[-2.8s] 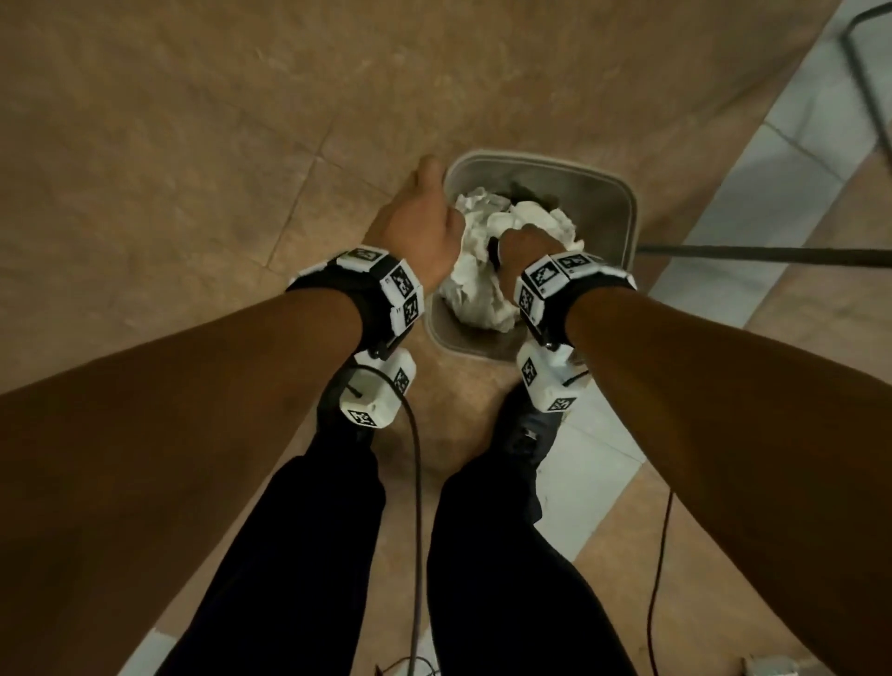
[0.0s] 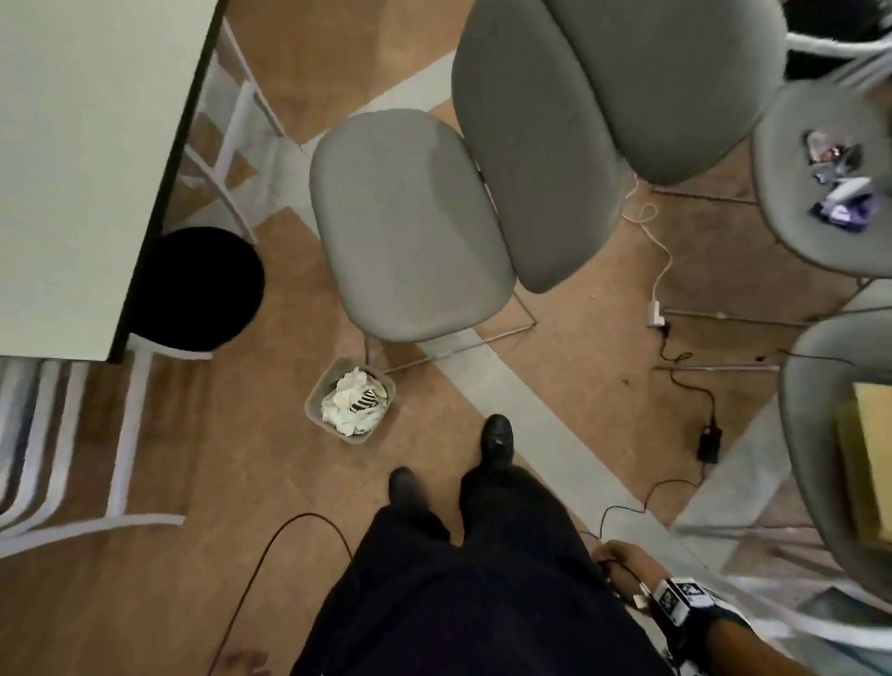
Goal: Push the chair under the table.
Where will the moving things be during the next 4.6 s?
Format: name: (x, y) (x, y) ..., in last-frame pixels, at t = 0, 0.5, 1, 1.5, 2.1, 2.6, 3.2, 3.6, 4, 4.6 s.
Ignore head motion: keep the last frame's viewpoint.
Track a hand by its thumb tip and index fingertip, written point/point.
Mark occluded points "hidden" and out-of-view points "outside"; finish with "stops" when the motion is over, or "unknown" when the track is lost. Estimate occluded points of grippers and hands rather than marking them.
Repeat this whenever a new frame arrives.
grey padded chair with metal legs: (502, 181) (502, 181) (502, 181) (502, 181) outside outside outside outside (722, 27) (687, 18)

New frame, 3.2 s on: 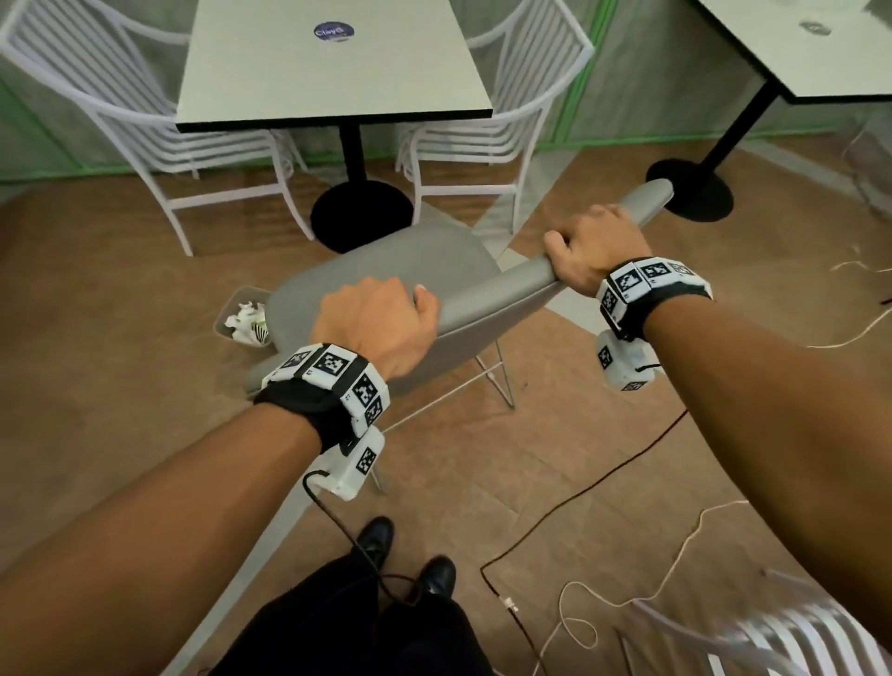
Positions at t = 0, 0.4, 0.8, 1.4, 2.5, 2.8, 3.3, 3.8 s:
grey padded chair with metal legs: (446, 307) (417, 311) (364, 325) (372, 307) (353, 193) (341, 177) stops
left hand: (424, 285)/(392, 328) (363, 291)/(335, 331) (240, 295)/(217, 327) (249, 279)/(227, 310) (239, 92)/(228, 117) (223, 64)/(216, 93) (219, 67)/(214, 93) (220, 79)/(216, 94)
right hand: (553, 235)/(569, 259) (522, 245)/(542, 282) (430, 270)/(470, 306) (450, 240)/(488, 273) (395, 77)/(425, 107) (380, 65)/(408, 94) (378, 68)/(405, 95) (373, 77)/(386, 100)

